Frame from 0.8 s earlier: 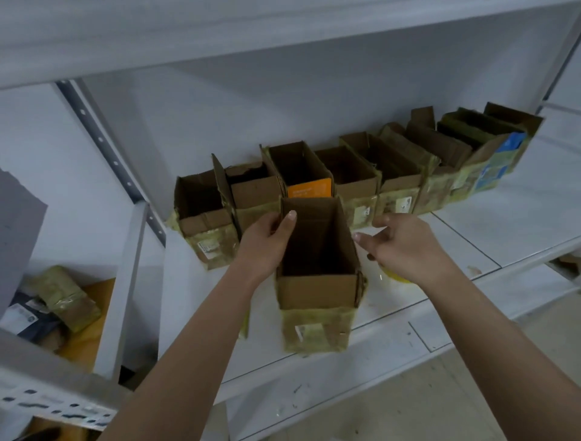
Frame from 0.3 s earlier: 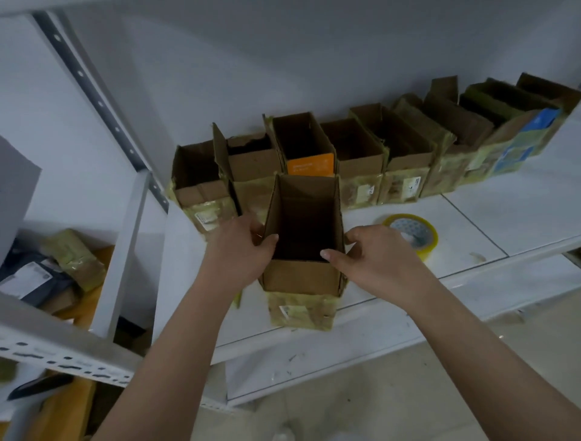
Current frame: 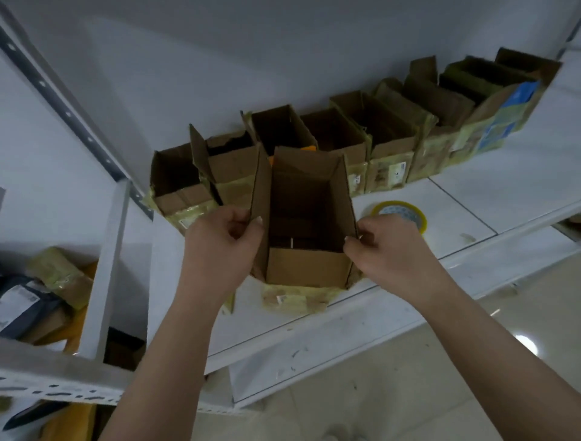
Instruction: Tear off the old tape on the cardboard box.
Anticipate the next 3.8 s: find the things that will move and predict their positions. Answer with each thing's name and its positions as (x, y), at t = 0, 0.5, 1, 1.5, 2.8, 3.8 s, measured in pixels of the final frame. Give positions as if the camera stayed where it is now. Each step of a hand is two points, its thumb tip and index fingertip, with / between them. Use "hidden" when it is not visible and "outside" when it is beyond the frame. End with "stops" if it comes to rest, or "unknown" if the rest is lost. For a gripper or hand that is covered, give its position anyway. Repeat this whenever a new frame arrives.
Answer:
open taped cardboard box: (302, 232) (470, 169) outside outside (557, 76) outside
left hand: (257, 215)/(257, 232) (427, 140)/(432, 150) outside outside (550, 52)/(528, 61) outside/(572, 45)
right hand: (346, 235)/(374, 253) (547, 175)/(548, 199) outside outside outside outside

